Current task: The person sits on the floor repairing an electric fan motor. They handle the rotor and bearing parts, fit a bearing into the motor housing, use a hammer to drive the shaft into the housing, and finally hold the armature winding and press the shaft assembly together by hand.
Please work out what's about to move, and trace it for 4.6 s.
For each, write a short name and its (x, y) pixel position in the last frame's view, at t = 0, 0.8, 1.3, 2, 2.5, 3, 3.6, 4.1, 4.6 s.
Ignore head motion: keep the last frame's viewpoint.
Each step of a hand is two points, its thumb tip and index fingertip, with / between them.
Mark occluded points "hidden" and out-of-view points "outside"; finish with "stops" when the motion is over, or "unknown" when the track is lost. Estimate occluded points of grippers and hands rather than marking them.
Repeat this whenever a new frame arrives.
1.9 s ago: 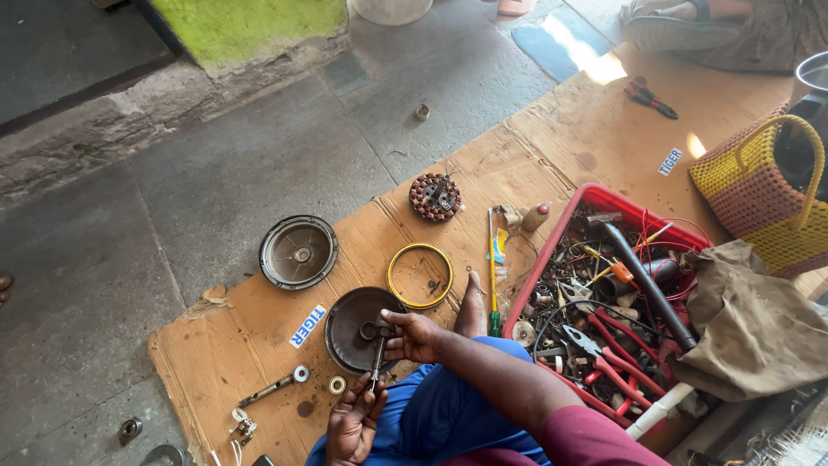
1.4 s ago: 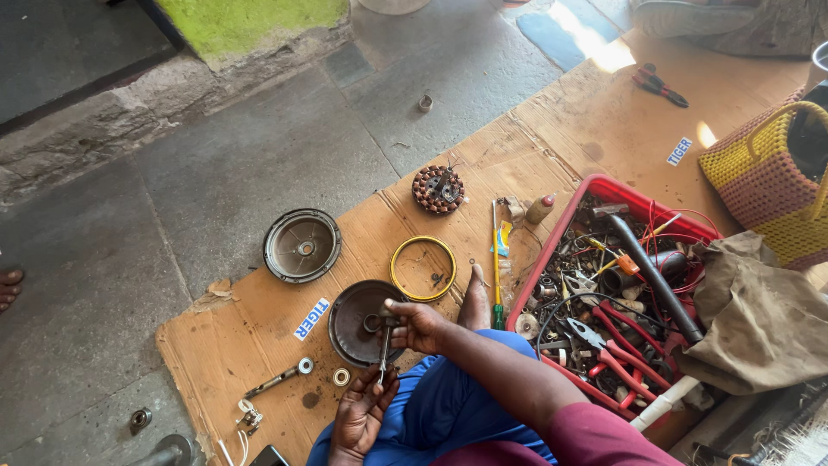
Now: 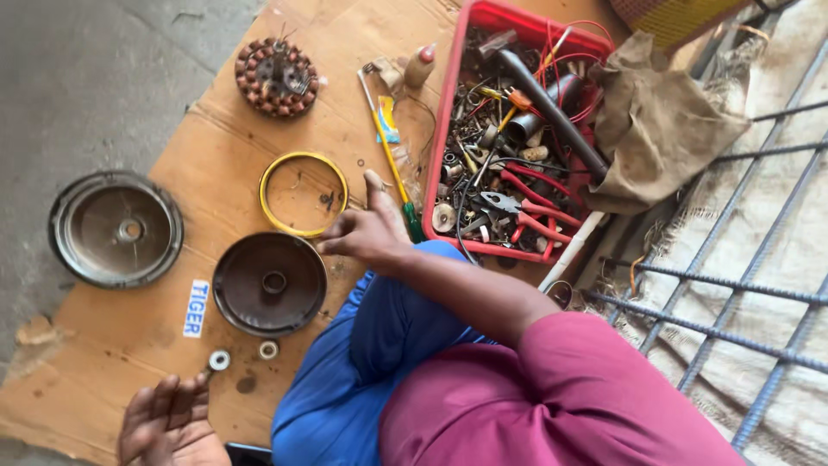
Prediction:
khaki cloth rag: (657, 127) (645, 64) (637, 23) (424, 272) (401, 287) (315, 329) (314, 131) (670, 18) (670, 18)
white plastic pipe: (572, 252) (572, 252) (560, 269) (543, 292) (529, 319) (506, 359) (556, 248) (706, 139) (649, 143)
left hand: (134, 429)/(147, 399) (266, 387)/(256, 383) (276, 360)/(264, 355) (377, 266)/(374, 237) (333, 285)/(334, 269) (286, 326)/(291, 309) (207, 410)/(187, 407) (230, 397)/(232, 392) (233, 385)/(237, 378)

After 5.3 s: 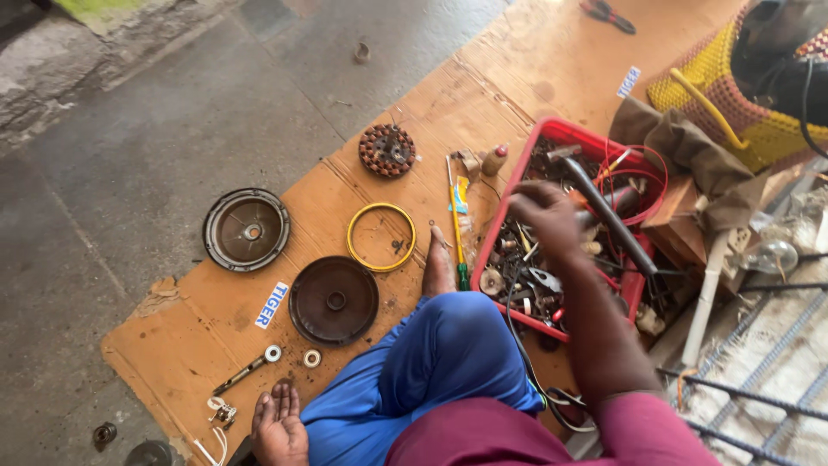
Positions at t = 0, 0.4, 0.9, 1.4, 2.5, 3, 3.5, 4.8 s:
dark round motor housing cover: (334, 300) (334, 300) (334, 300) (339, 282) (316, 267) (363, 228) stops
left hand: (262, 393)/(264, 383) (281, 377)/(283, 368) (284, 398)/(275, 392) (311, 398)/(300, 392) (310, 351)/(319, 344) (299, 359)/(309, 354) (284, 374)/(293, 372) (283, 374)/(293, 370)
right hand: (512, 199)/(514, 188) (366, 273)/(367, 264) (401, 265)/(402, 250) (382, 286)/(383, 287) (357, 275)/(355, 267) (351, 278)/(347, 288) (536, 205)/(537, 200) (539, 234)/(558, 210)

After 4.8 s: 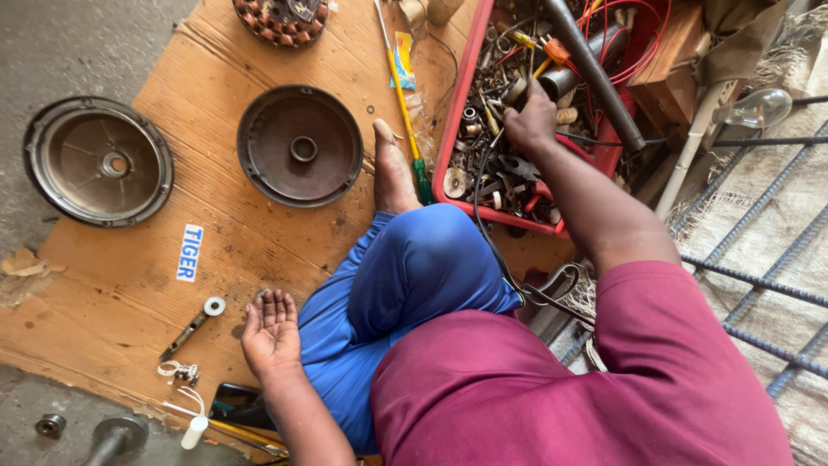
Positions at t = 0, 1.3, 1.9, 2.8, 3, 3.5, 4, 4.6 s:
threaded puller bolt with handled nut: hidden (296, 255) (323, 264) (288, 268) (267, 255) (200, 310) (225, 347) (304, 298)
metal puller cup sleeve: (516, 93) (293, 205) (313, 235) (239, 260) (218, 255) (163, 316) (191, 340) (300, 280)
flat metal blade strip: hidden hidden hidden hidden hidden (302, 273) (295, 200) (295, 213)
left hand: (247, 306)/(258, 299) (256, 278)/(276, 253) (317, 279)/(327, 272) (224, 270)/(216, 247) (193, 271)/(203, 248) (143, 334)/(160, 313) (183, 356)/(177, 318) (319, 291)/(285, 277)
right hand: (512, 101)/(535, 65) (303, 231)/(280, 200) (320, 255)/(301, 233) (328, 248)/(311, 247) (312, 249)/(318, 268) (335, 267)/(345, 274) (307, 196)/(317, 186) (310, 274)/(284, 275)

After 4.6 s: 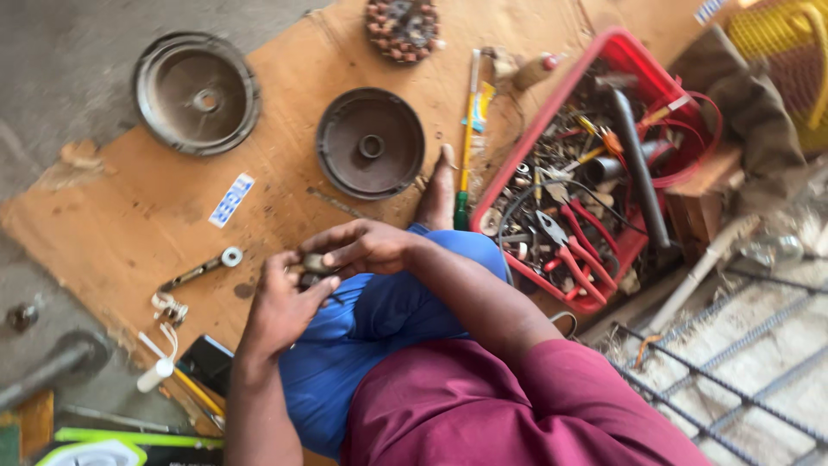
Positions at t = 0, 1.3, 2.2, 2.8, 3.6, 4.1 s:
threaded puller bolt with handled nut: (314, 281) (267, 316) (297, 279) (316, 250) (306, 259) (287, 250)
metal puller cup sleeve: (317, 263) (325, 253) (322, 211) (332, 190) (340, 221) hidden
left hand: (331, 279)/(303, 256) (243, 297)/(255, 288) (287, 255)/(296, 246) (294, 224)/(315, 223) (287, 237)/(298, 230) (293, 270)/(291, 254)
right hand: (330, 259)/(304, 253) (323, 262)/(314, 235) (324, 194)/(319, 188) (346, 173)/(329, 180) (334, 221)/(325, 215) (306, 251)/(300, 245)

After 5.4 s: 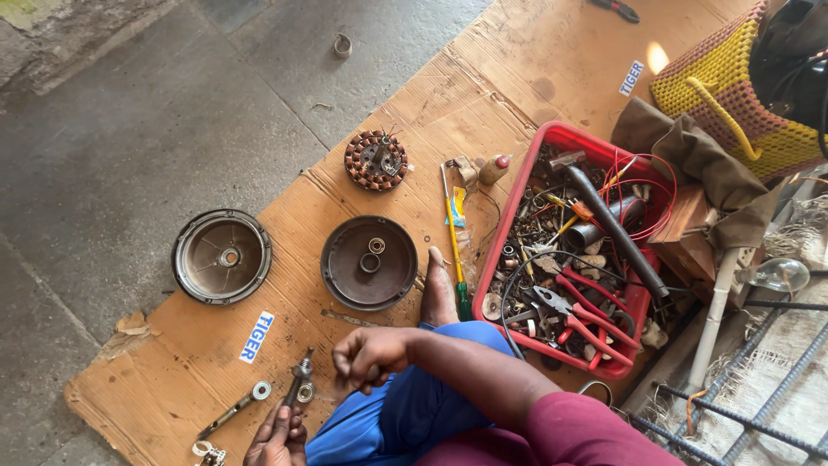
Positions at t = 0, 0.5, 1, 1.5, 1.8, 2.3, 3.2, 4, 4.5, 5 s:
threaded puller bolt with handled nut: (299, 381) (300, 377) (295, 379) (292, 381) (313, 366) (322, 358) (338, 342) (348, 365) (310, 367) (318, 357)
metal puller cup sleeve: hidden hidden hidden hidden hidden hidden (370, 328) (366, 328) (353, 332) (357, 343)
left hand: (286, 407)/(290, 395) (287, 409)/(286, 399) (284, 413)/(285, 400) (281, 416)/(284, 403) (303, 401)/(304, 390) (313, 390)/(311, 378) (331, 374)/(335, 365) (360, 379)/(364, 362) (326, 365)/(324, 358) (344, 352)/(331, 346)
right hand: (354, 375)/(349, 366) (363, 388)/(357, 388) (383, 375)/(371, 376) (389, 347)/(378, 354) (379, 370)/(376, 373) (388, 335)/(385, 338) (358, 317)/(347, 317) (368, 348)/(350, 327) (365, 342)/(345, 317) (363, 363)/(348, 334)

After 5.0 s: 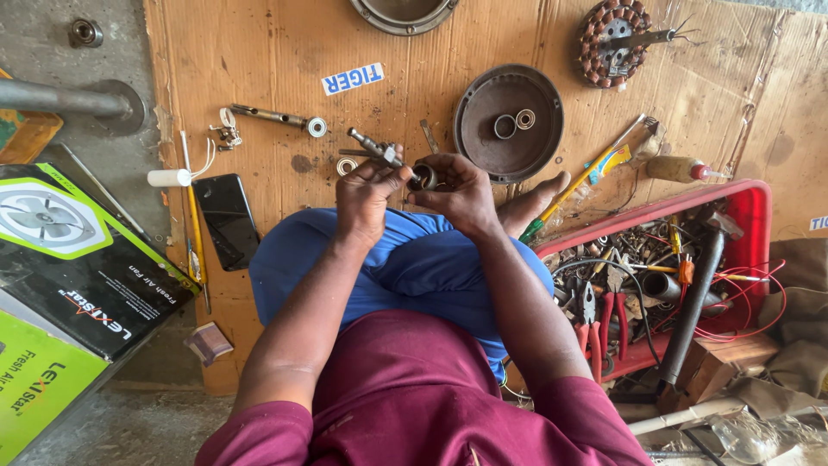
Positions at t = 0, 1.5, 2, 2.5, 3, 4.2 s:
threaded puller bolt with handled nut: (382, 153) (383, 167) (407, 158) (657, 288) hidden hidden
metal puller cup sleeve: (422, 177) (390, 176) (417, 165) (662, 291) hidden hidden
left hand: (405, 173)/(399, 156) (366, 170)/(389, 172) (364, 173)/(384, 183) (325, 164)/(334, 164) (321, 174)/(346, 149) (308, 209)/(300, 198)
right hand: (413, 198)/(421, 163) (403, 184)/(405, 177) (431, 177)/(430, 167) (652, 296)/(663, 294) (338, 187)/(350, 153) (514, 138)/(520, 119)

